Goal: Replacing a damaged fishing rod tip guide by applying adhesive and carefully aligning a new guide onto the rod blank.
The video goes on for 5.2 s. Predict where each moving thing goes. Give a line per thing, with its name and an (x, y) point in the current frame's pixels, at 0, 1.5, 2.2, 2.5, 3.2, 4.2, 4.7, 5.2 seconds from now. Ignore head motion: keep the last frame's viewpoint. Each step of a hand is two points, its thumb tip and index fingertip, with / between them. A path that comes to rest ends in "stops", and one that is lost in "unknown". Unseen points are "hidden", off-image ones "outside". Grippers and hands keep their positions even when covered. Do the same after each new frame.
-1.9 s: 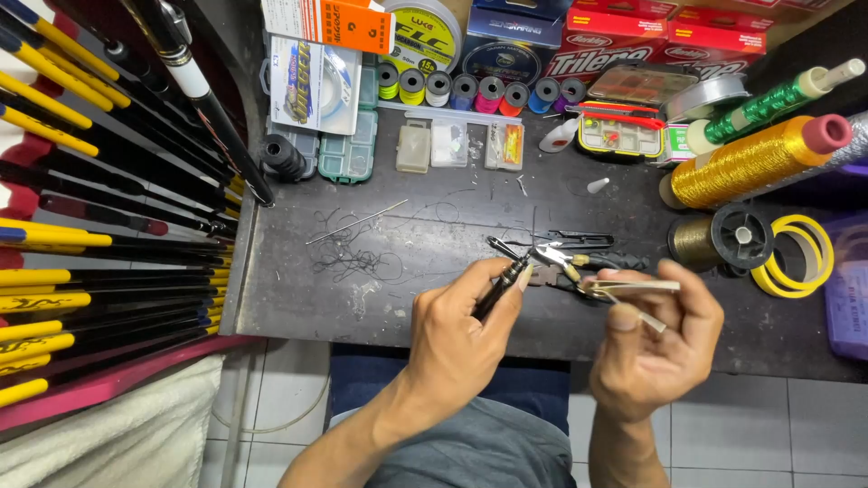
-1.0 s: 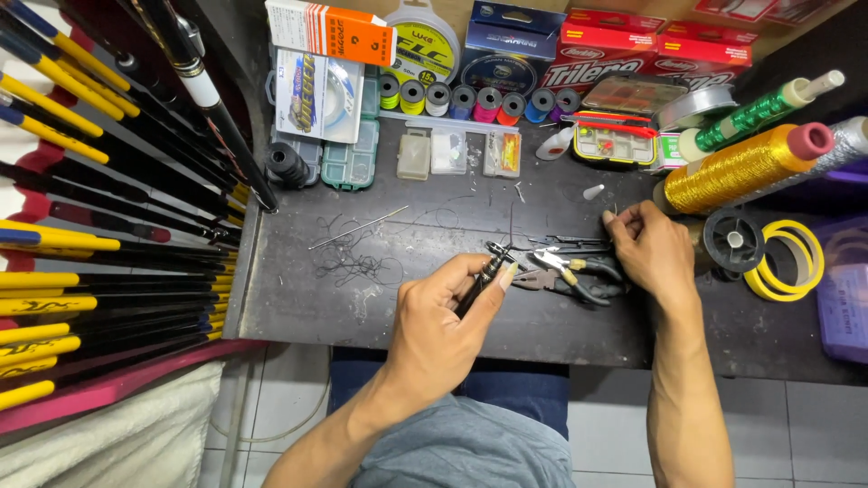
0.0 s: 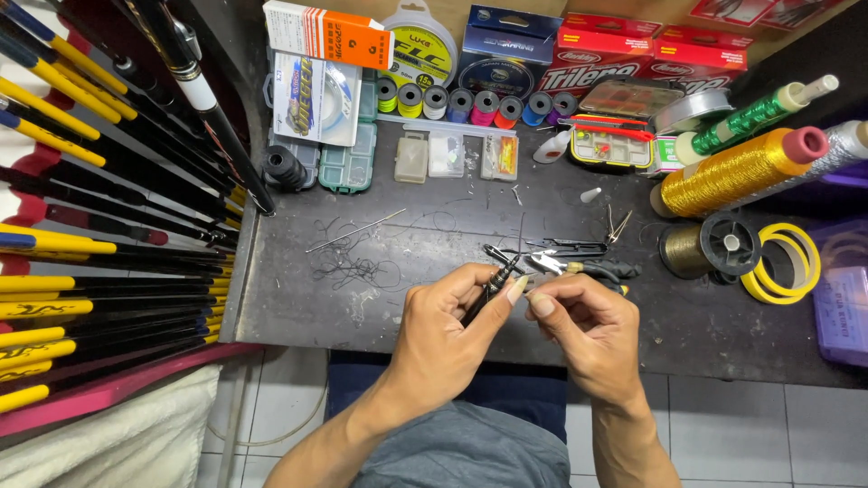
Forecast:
black fishing rod tip section: (483, 298) (464, 262) (468, 266) (461, 268) (463, 276) (471, 291) stops
left hand: (516, 292)/(514, 296) (491, 252)/(486, 264) (491, 253)/(487, 256) (484, 254)/(484, 254) (489, 262)/(486, 264) (503, 281)/(497, 296) (501, 283)/(503, 288) (507, 282)/(505, 289)
right hand: (537, 298)/(533, 307) (486, 187)/(503, 195) (463, 171)/(464, 173) (458, 174)/(459, 172) (454, 175)/(457, 175) (542, 313)/(544, 309) (531, 312)/(536, 304) (542, 318)/(548, 310)

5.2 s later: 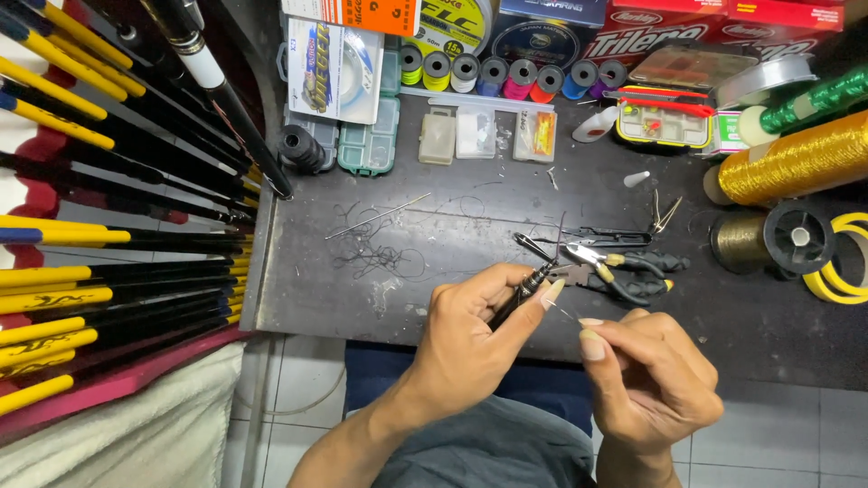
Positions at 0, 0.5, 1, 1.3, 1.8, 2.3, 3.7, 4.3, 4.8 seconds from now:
black fishing rod tip section: (510, 304) (499, 296) (491, 281) (491, 275) (494, 283) (506, 297) (501, 300) (496, 300) (513, 308)
silver nail clipper: (665, 214) (665, 214) (665, 214) (665, 214) (665, 214) (670, 211) (671, 287) (658, 287) (658, 312)
small thin metal pin: (567, 313) (559, 270) hidden hidden hidden hidden hidden hidden hidden
left hand: (551, 294)/(547, 300) (541, 288)/(542, 293) (530, 271)/(520, 286) (528, 267)/(521, 283) (533, 277)/(525, 293) (547, 291)/(542, 304) (549, 300)/(532, 263) (536, 294)/(521, 239) (556, 326)/(534, 288)
right hand: (589, 334)/(595, 324) (575, 232)/(579, 237) (526, 171)/(537, 186) (548, 170)/(565, 201) (716, 238)/(682, 224) (658, 211)/(705, 203) (665, 293)/(672, 302) (654, 299)/(661, 309) (684, 321)/(666, 324)

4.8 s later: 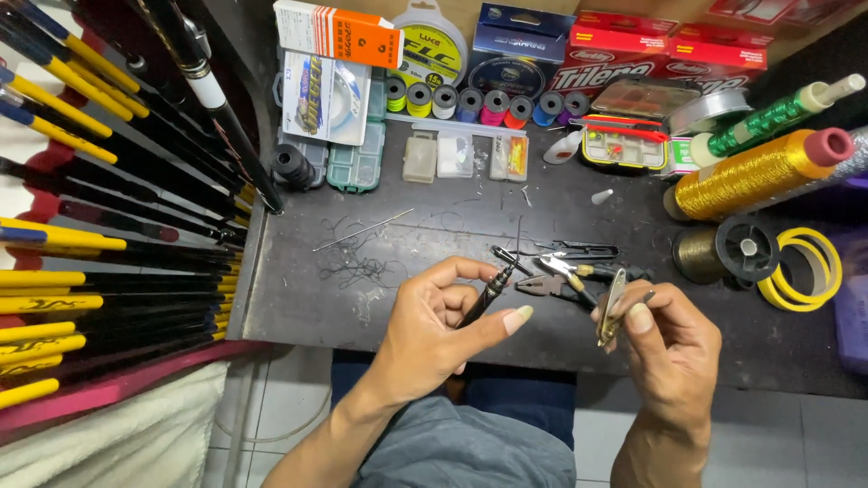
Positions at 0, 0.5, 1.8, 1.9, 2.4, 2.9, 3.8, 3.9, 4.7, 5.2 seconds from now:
black fishing rod tip section: (481, 301) (491, 311) (491, 312) (491, 312) (490, 310) (486, 306) (467, 287) (467, 288) (475, 298) (489, 281)
silver nail clipper: (614, 308) (590, 330) (539, 333) (538, 332) (540, 330) (558, 323) (620, 336) (618, 337) (597, 341) (591, 340)
left hand: (519, 315)/(501, 284) (525, 334)/(524, 333) (522, 337)/(528, 337) (523, 338)/(527, 336) (522, 337)/(521, 342) (526, 326)/(527, 326) (491, 284)/(484, 255) (489, 280)/(487, 281) (496, 295)/(491, 288) (489, 295)/(488, 277)
right hand: (634, 312)/(621, 317) (608, 354)/(663, 292) (547, 368)/(597, 340) (545, 366)/(595, 341) (548, 361)/(594, 339) (565, 354)/(617, 332) (621, 348)/(659, 318) (617, 349)/(654, 318) (598, 358)/(634, 315) (593, 355)/(626, 315)

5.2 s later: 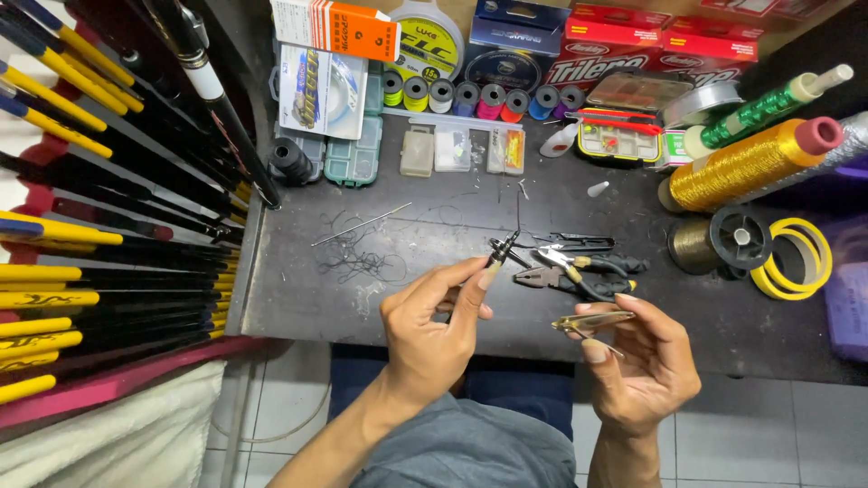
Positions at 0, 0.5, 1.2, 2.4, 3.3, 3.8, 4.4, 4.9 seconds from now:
black fishing rod tip section: (488, 267) (469, 295) (495, 265) (507, 307) (506, 308) stops
silver nail clipper: (590, 323) (586, 321) (588, 321) (551, 336) (553, 335) (555, 335) (554, 335) (567, 328)
left hand: (489, 280)/(487, 263) (496, 280)/(481, 261) (484, 276)/(486, 267) (477, 291)/(513, 284) (481, 288)/(516, 284) (480, 289)/(515, 285) (480, 287)/(516, 283) (476, 281)/(508, 266)
right hand: (591, 340)/(623, 301) (586, 338)/(616, 299) (588, 337)/(617, 299) (540, 370)/(596, 359) (543, 364)/(594, 353) (548, 364)/(599, 350) (542, 362)/(592, 351) (551, 351)/(607, 351)

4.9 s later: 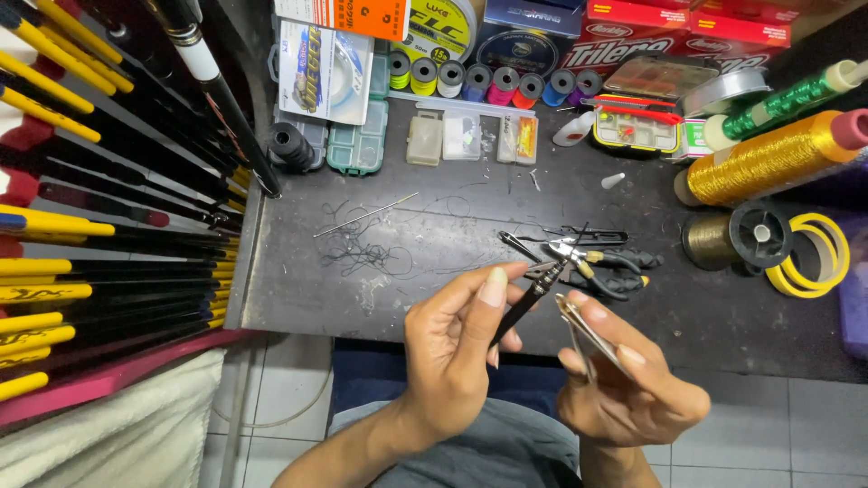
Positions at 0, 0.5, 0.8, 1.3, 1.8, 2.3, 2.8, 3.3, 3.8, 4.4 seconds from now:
black fishing rod tip section: (515, 313) (475, 249) (441, 297) (434, 312) (378, 373) stops
silver nail clipper: (587, 335) (558, 298) (519, 295) (518, 302) stops
loose black thread: (362, 253) (362, 253) (362, 253) (362, 253) (362, 253) (369, 264) (388, 261) (365, 270) (360, 305) (366, 300)
left hand: (493, 287)/(526, 268) (461, 251)/(471, 233) (453, 248)/(460, 218) (455, 247)/(458, 216) (306, 272)/(304, 258) (381, 271)/(374, 253) (378, 255)/(381, 260) (345, 250)/(352, 261) (362, 280)/(364, 284) (310, 255)/(319, 248)
right hand: (570, 359)/(632, 363) (538, 289)/(553, 296) (500, 294)/(519, 299) (513, 293)/(528, 285) (545, 299)/(549, 297) (532, 315)/(533, 316) (550, 325)/(549, 325) (532, 325)/(530, 325) (379, 320)/(377, 244) (449, 328)/(453, 348)

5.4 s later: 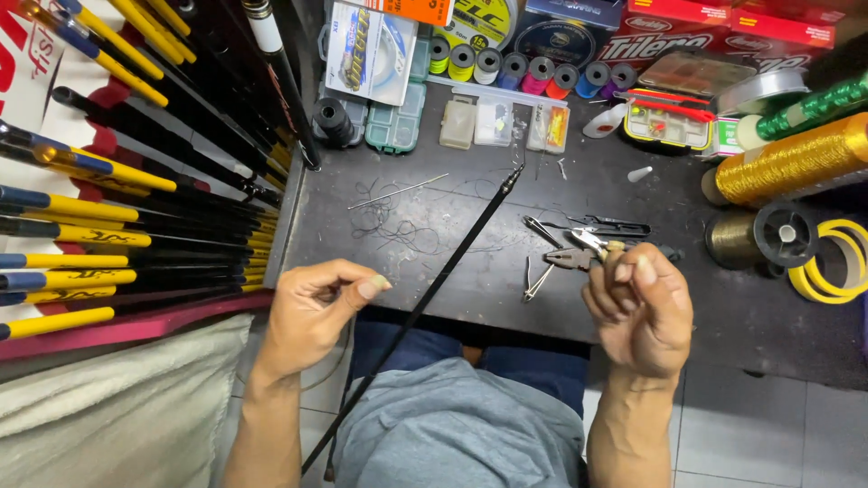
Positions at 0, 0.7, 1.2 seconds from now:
loose black thread: (468, 278) (470, 266) (449, 277)
left hand: (383, 279)/(391, 286) (334, 240)/(346, 244) (425, 286)/(429, 283)
right hand: (640, 264)/(622, 281) (736, 335)/(723, 354) (599, 288)/(599, 264)

